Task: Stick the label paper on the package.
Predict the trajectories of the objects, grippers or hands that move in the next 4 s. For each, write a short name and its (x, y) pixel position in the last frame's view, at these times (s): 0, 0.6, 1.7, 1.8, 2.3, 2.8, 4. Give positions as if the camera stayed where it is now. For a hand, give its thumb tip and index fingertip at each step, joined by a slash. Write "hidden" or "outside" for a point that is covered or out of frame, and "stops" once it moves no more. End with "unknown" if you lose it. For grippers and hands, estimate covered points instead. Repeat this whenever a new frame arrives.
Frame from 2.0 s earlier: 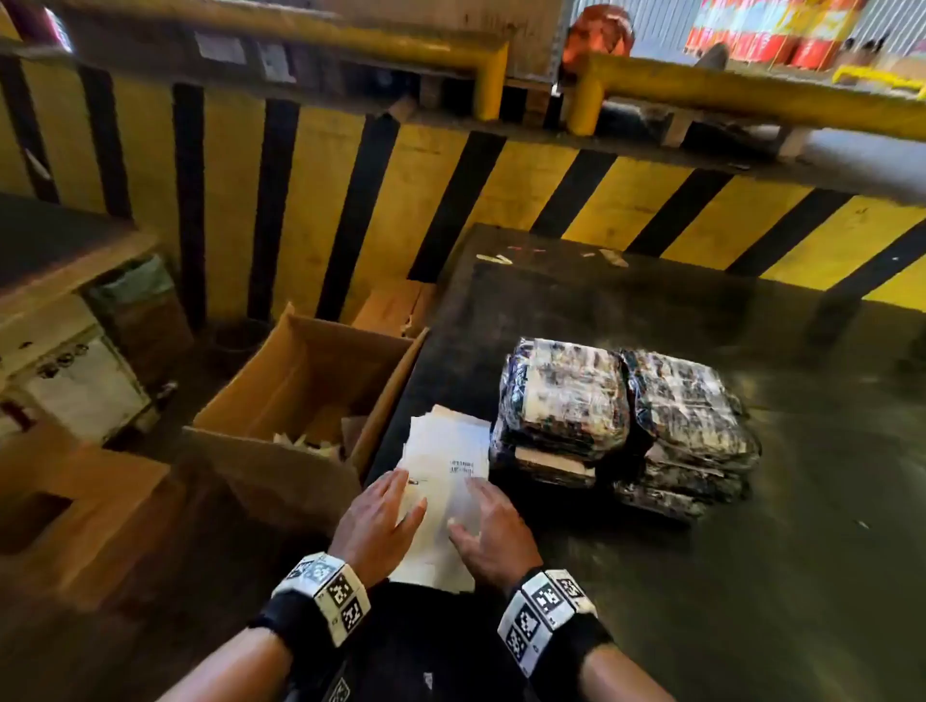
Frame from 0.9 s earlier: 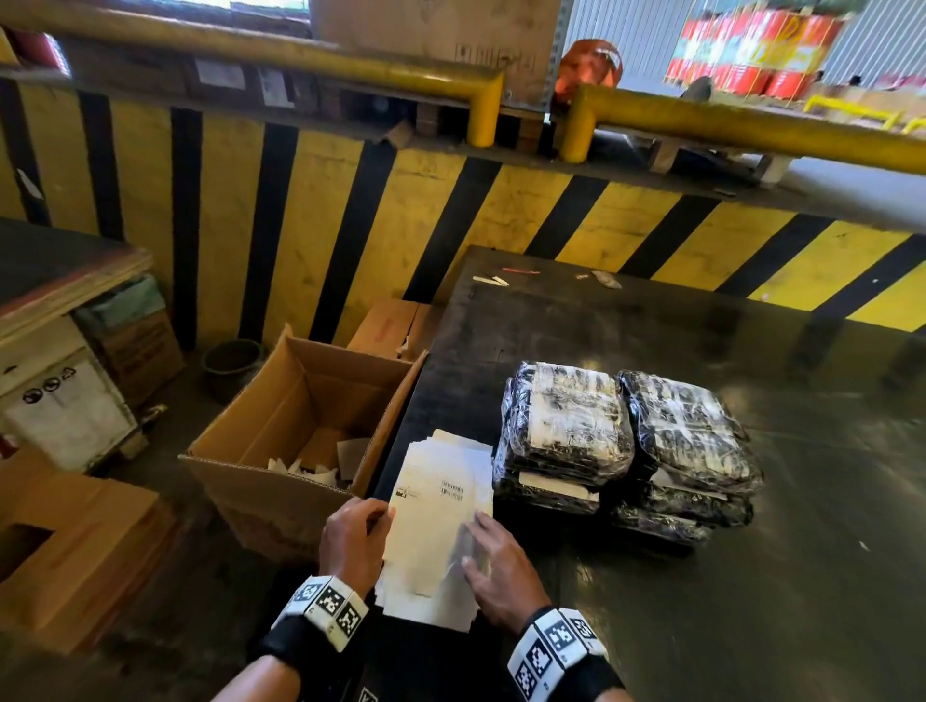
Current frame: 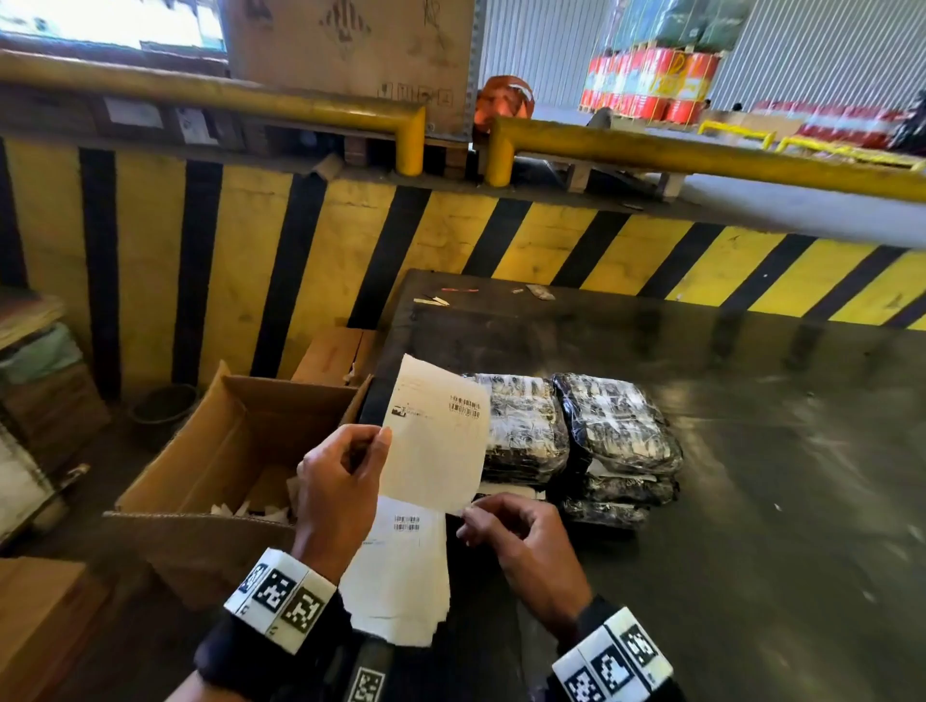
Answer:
white barcode label: (433, 434) (438, 449) (432, 479) (418, 456) (480, 404) (466, 422) (646, 433)
white label backing sheet: hidden hidden (553, 495) (591, 476) (509, 597) (450, 649) hidden
left hand: (385, 433)/(384, 432) (390, 428)/(392, 428) (379, 440)/(382, 454) (352, 440)/(353, 454) (404, 421)/(415, 422) (450, 460)/(462, 452) (614, 414)/(611, 417)
right hand: (464, 509)/(460, 522) (478, 508)/(461, 504) (635, 485)/(630, 499) (691, 477)/(685, 489) (530, 573)/(527, 592) (447, 596)/(463, 616) (667, 432)/(672, 418)

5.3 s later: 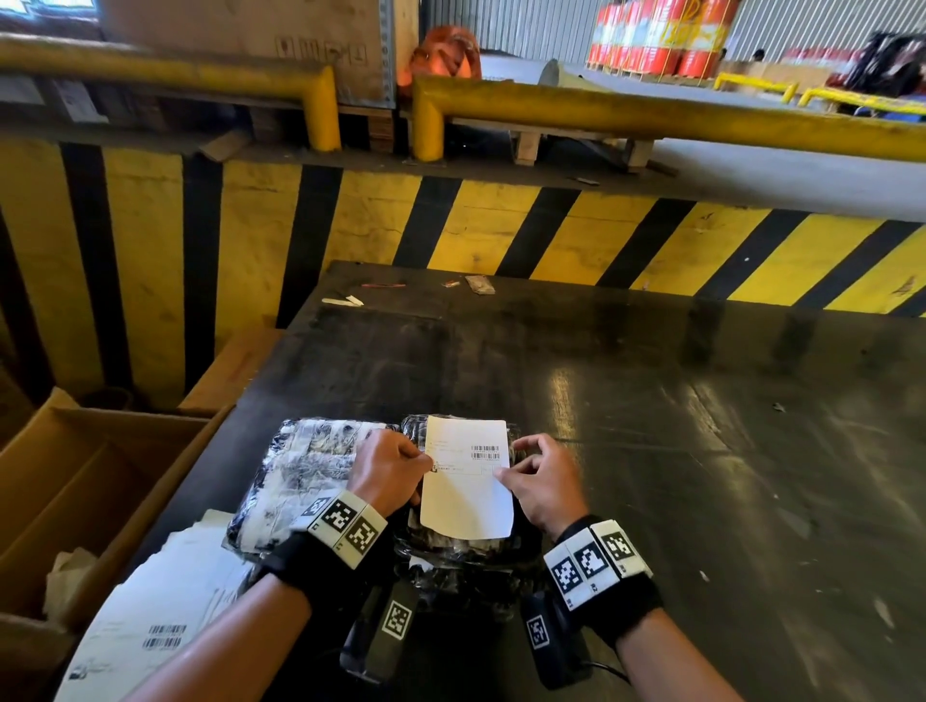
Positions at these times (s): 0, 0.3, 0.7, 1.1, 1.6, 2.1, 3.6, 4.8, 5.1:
left hand: (427, 457)/(425, 476) (432, 458)/(421, 473) (441, 464)/(425, 462) (468, 524)/(472, 493) (463, 524)/(470, 481) (456, 527)/(462, 485) (455, 472)/(469, 464) (460, 490)/(461, 473) (462, 492)/(461, 475)
right hand: (496, 470)/(512, 450) (492, 472)/(513, 449) (501, 489)/(519, 464) (492, 494)/(471, 461) (492, 442)/(492, 421) (462, 445)/(456, 417) (496, 480)/(476, 447) (511, 587)/(488, 531) (544, 595)/(512, 553)

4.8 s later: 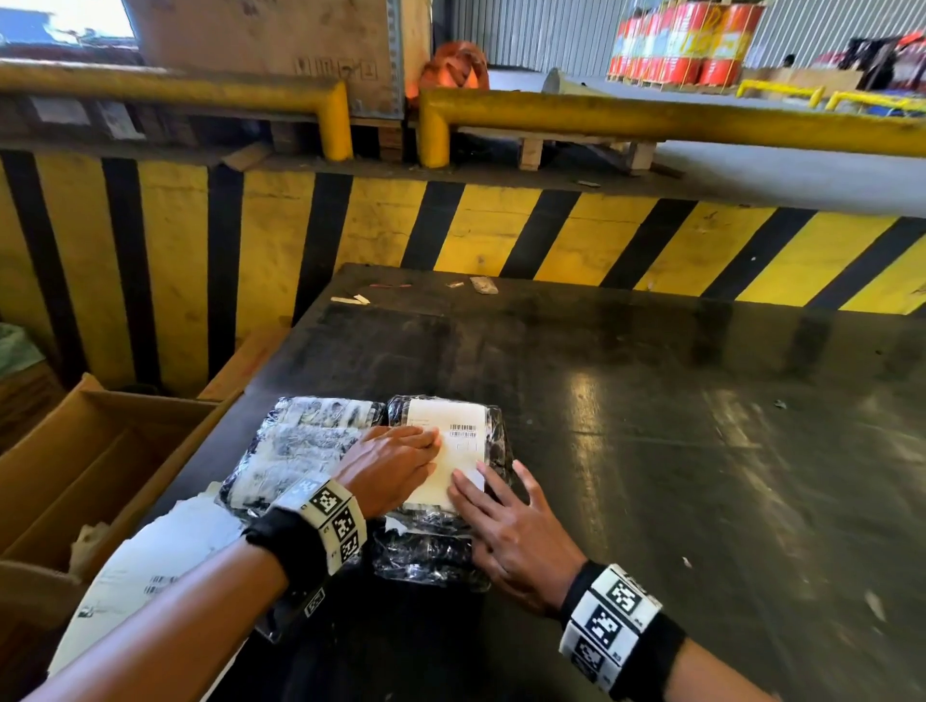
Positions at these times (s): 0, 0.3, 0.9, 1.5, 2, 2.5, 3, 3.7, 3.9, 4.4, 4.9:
white barcode label: (444, 452) (445, 454) (445, 456) (434, 458) (434, 460) (436, 453) (434, 451) (435, 451) (436, 450) (462, 458) (468, 458)
black plastic-wrapped package: (444, 465) (444, 465) (444, 465) (444, 465) (444, 465) (444, 465) (444, 465) (444, 465) (444, 465) (457, 472) (463, 471)
left hand: (434, 460)/(440, 448) (435, 461)/(439, 449) (437, 472)/(448, 451) (377, 558)/(395, 529) (382, 512)/(400, 486) (393, 476)/(417, 450) (424, 445)/(441, 425) (408, 420)/(422, 398) (436, 455)/(415, 408) (443, 474)/(411, 425) (436, 465)/(406, 431)
right hand: (478, 550)/(461, 501) (506, 556)/(482, 520) (476, 501)/(455, 465) (461, 473)/(446, 438) (458, 472)/(444, 438) (461, 470)/(444, 436) (458, 467)/(443, 439) (462, 469)/(444, 439) (470, 473)/(448, 432) (490, 468)/(512, 428) (498, 471)/(522, 436)

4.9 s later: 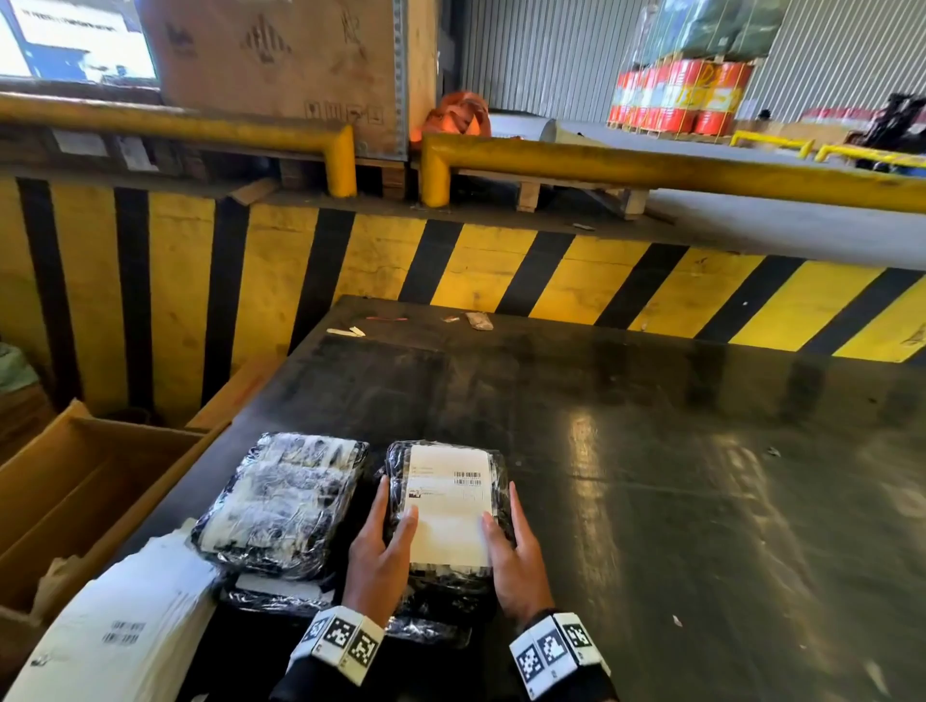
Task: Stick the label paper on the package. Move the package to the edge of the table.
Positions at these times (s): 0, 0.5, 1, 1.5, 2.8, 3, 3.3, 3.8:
white barcode label: (449, 504) (470, 537) outside outside outside stops
black plastic-wrapped package: (446, 515) (469, 543) outside outside outside stops
white barcode label: (104, 634) (104, 634) (104, 634) (104, 634) (104, 634) (104, 634) outside outside
left hand: (416, 510)/(388, 473) (434, 539)/(398, 482) outside outside outside/(164, 654) (64, 662)/(79, 618) (70, 631)/(78, 617) (69, 630)/(47, 638)
right hand: (480, 518)/(507, 481) (508, 554)/(547, 504) outside outside outside/(246, 636) (133, 669)/(166, 601) (124, 666)/(150, 610) (120, 679)/(149, 612)

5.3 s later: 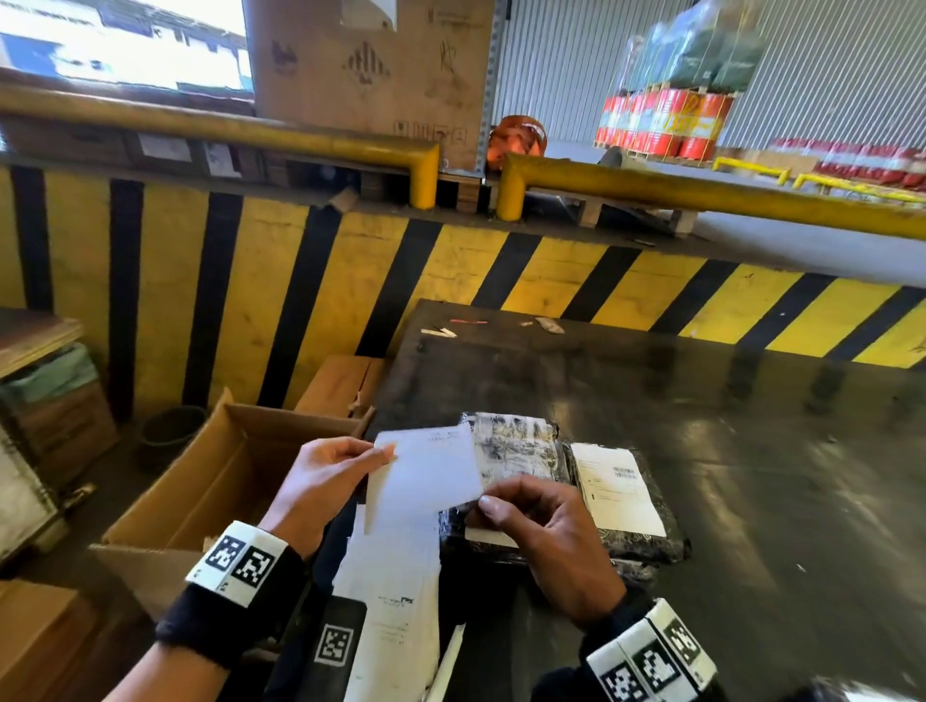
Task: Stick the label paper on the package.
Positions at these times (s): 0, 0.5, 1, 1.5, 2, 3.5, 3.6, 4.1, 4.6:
white barcode label: (422, 473) (474, 548) (446, 484) (386, 493) (409, 435) (667, 486) (661, 498) (616, 483) (626, 489)
white label backing sheet: hidden hidden (512, 452) (506, 495) (497, 636) hidden hidden hidden (538, 617)
left hand: (393, 445)/(390, 451) (473, 488)/(478, 484) (400, 453)/(405, 463) (334, 476)/(332, 490) (351, 451)/(356, 454) (646, 473)/(646, 477) (638, 486)/(637, 495) (586, 466)/(582, 478) (600, 475)/(597, 484)
right hand: (488, 502)/(476, 508) (471, 490)/(461, 492) (507, 502)/(495, 504) (587, 498)/(581, 499) (503, 594)/(500, 603) (700, 494)/(693, 480) (695, 505)/(688, 490) (647, 484)/(650, 475) (654, 487)/(658, 475)

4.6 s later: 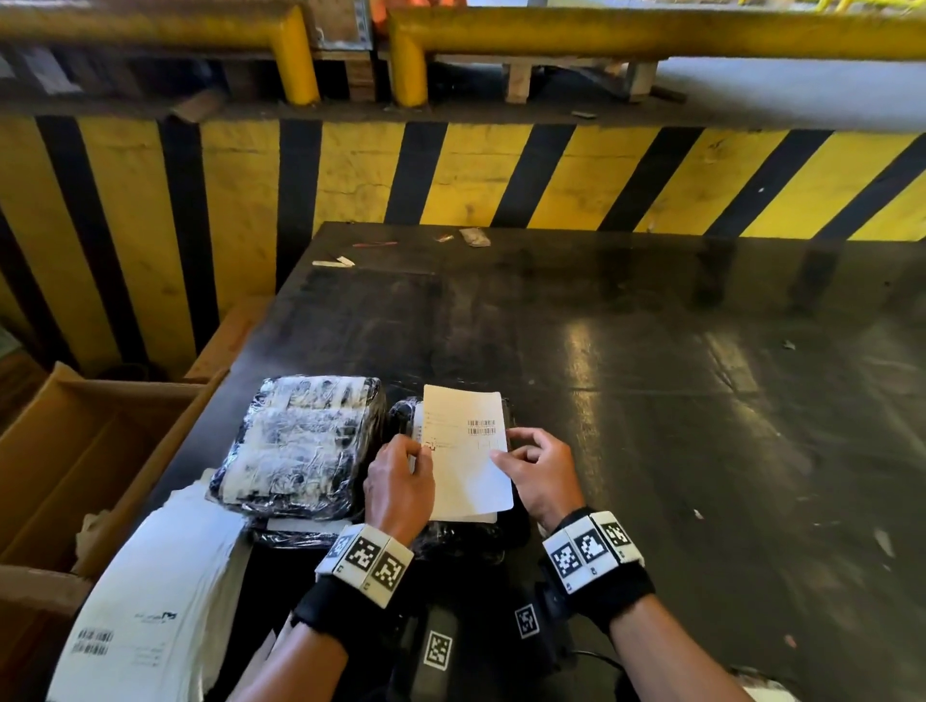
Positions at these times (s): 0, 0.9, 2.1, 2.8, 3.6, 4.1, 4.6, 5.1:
white barcode label: (466, 453) (470, 472) stops
left hand: (422, 444)/(421, 453) (426, 462)/(430, 471) (429, 465)/(421, 493) (430, 461)/(425, 483) (428, 461)/(422, 483) (425, 462)/(422, 482) (426, 461)/(416, 485) (437, 482)/(415, 499)
right hand: (493, 451)/(505, 433) (497, 469)/(517, 447) (498, 476)/(521, 450) (497, 478)/(523, 447) (498, 474)/(522, 447) (497, 478)/(519, 453) (495, 479)/(518, 458) (495, 497)/(524, 468)

